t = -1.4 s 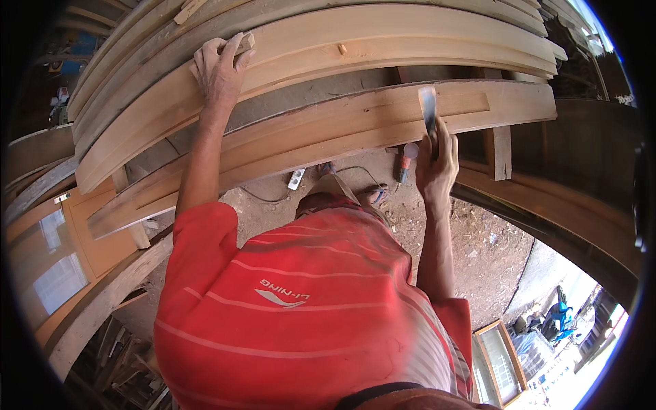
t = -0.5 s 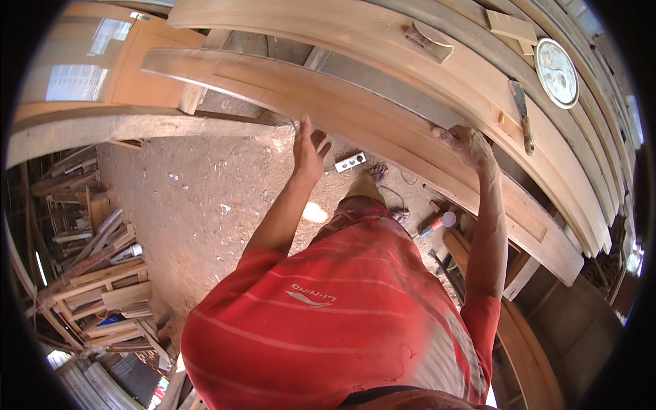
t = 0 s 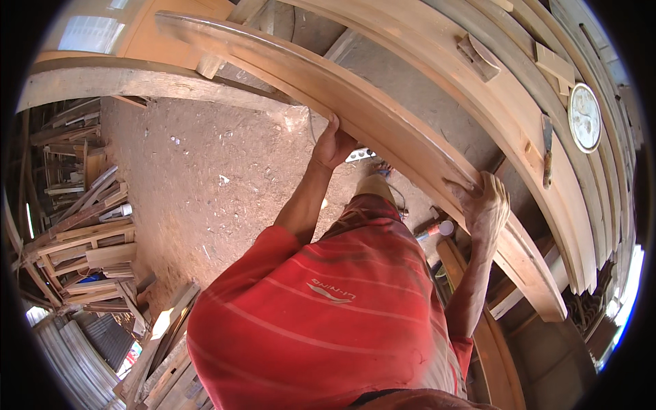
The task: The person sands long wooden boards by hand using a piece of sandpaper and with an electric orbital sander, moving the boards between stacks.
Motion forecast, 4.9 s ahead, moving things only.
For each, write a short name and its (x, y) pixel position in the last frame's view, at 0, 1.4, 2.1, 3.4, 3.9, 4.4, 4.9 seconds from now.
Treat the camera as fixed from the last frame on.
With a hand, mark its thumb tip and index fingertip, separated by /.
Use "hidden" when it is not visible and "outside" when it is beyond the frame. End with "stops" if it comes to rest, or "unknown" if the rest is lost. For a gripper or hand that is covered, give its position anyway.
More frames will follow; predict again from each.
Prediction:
long wooden board with recessed groove: (395, 133) (419, 186) (417, 179) (412, 179) (404, 183) (391, 155) (384, 144)
right hand: (454, 186)/(479, 183) (427, 217)/(456, 210) (423, 214)/(453, 204) (427, 219)/(437, 208) (411, 230)/(429, 222) (419, 256)/(434, 258) (399, 244)/(408, 240)

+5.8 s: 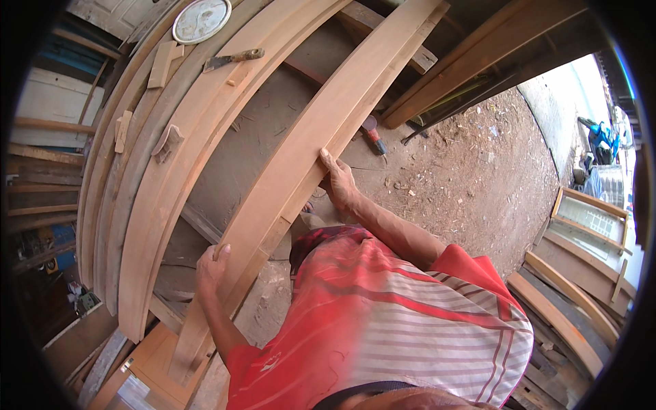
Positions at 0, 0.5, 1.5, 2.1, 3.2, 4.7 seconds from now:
long wooden board with recessed groove: (287, 174) (296, 167) (285, 162) (430, 263) (415, 246) (551, 285)
left hand: (227, 246)/(221, 247) (229, 248)/(226, 250) (180, 326)/(180, 309) outside/(163, 375) (211, 346)/(205, 327) (362, 273)/(379, 261)
right hand: (325, 150)/(315, 154) (324, 156)/(307, 152) (383, 243)/(290, 157) (487, 354)/(446, 285) (518, 316)/(510, 275) (585, 322)/(591, 300)

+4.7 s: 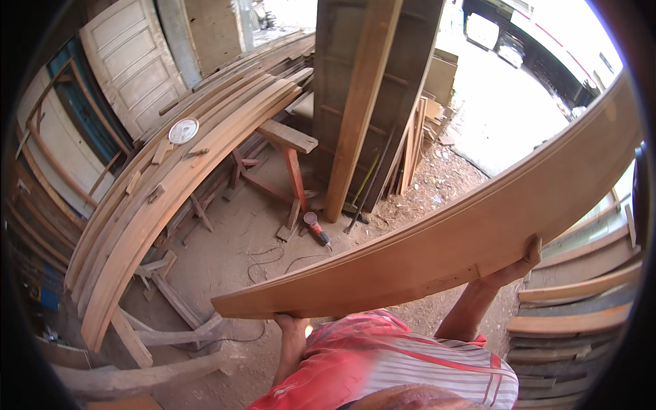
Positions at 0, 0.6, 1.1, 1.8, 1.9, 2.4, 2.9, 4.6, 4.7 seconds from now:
long wooden board with recessed groove: (451, 246) (513, 273) (521, 299) (518, 294) (498, 280) (428, 247) (370, 303) hidden hidden
left hand: (270, 299)/(282, 288) (351, 298)/(362, 295) (378, 298)/(386, 295) (341, 277)/(348, 269) (376, 274)/(388, 250) (425, 286)/(391, 255) (366, 371)/(342, 343) unknown
right hand: (527, 241)/(524, 221) (541, 311)/(535, 277) (531, 332)/(530, 300) (530, 330)/(529, 296) (535, 312)/(527, 278) (480, 230)/(448, 207) (412, 298)/(365, 288) unknown

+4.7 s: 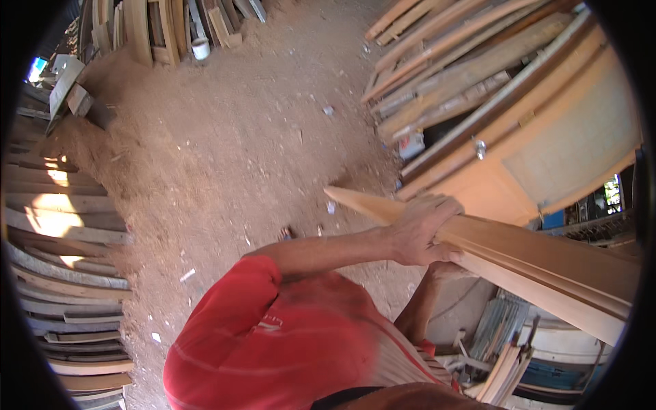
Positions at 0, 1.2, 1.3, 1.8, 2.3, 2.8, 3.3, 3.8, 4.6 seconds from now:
long wooden board with recessed groove: (487, 249) (477, 53) (474, 44) (445, 18) (446, 23) (449, 21) (455, 27) (470, 36) (458, 46)
left hand: (466, 269)/(463, 223) outside outside outside outside outside outside (459, 1)/(461, 7) (466, 8)/(469, 14)
right hand: (494, 265)/(504, 242) outside/(445, 11) outside/(437, 3) outside outside outside outside/(450, 3) (420, 21)/(418, 27) (351, 35)/(345, 35)

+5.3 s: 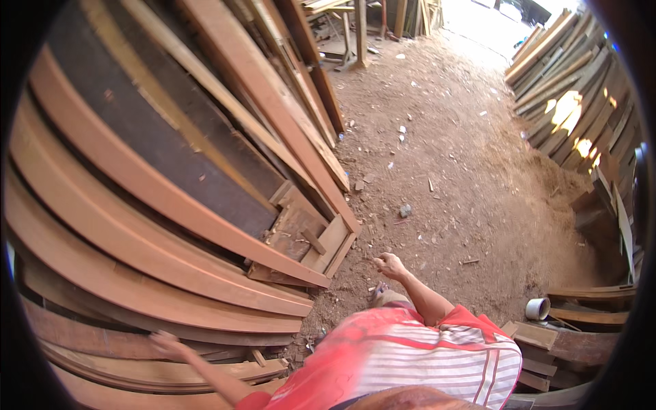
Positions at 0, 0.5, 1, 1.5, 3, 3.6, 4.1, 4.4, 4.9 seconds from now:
left hand: (160, 337)/(160, 332) (342, 281)/(340, 292) (386, 183)/(384, 189) (377, 121)/(373, 126) (387, 58)/(387, 61) (383, 48)/(386, 52) (370, 21)/(370, 24) (364, 16)/(363, 20) outside
right hand: (372, 262)/(376, 263) (441, 225)/(440, 232) (458, 217)/(458, 225) (455, 184)/(456, 192) (437, 69)/(440, 73) (417, 38)/(418, 42) (410, 37)/(412, 40) (403, 32)/(405, 35) (390, 12)/(391, 15)

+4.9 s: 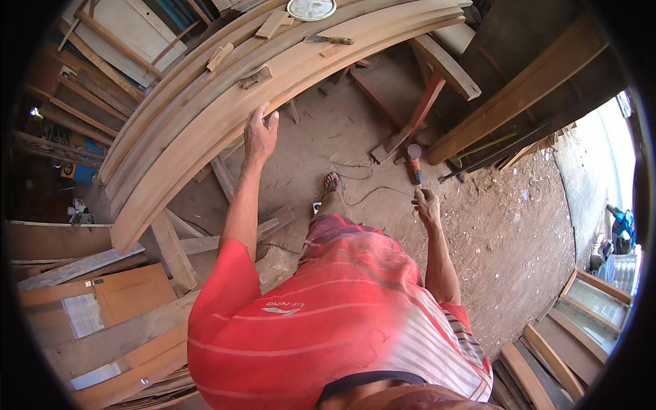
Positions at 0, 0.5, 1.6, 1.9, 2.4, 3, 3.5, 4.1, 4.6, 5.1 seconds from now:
folded piece of sandpaper: (256, 77) (265, 79) (193, 77) stops
putty knife with wooden handle: (329, 40) (329, 40) (332, 71) (305, 91) (363, 46) (243, 38) (250, 45) stops
long wooden board with orange putty spots: (275, 84) (275, 84) (275, 84) (275, 84) (275, 84) (275, 84) (245, 113) (238, 131) (306, 93) (307, 98)
left hand: (275, 116)/(265, 105) (267, 88)/(261, 71) (199, 77)/(184, 71) (189, 88)/(177, 86) (248, 129)/(249, 130) (222, 143)/(231, 144) (222, 142)/(232, 142) (231, 153)/(242, 154) (219, 160)/(233, 159) (221, 157)/(233, 148)
right hand: (416, 188)/(416, 192) (376, 78)/(385, 70) (342, 71)/(349, 74) (315, 99)/(318, 100) (359, 51)/(362, 57) (257, 46)/(250, 37) (262, 99)/(253, 74) (268, 107)/(258, 81) (378, 60)/(381, 68) (390, 53)/(384, 61)

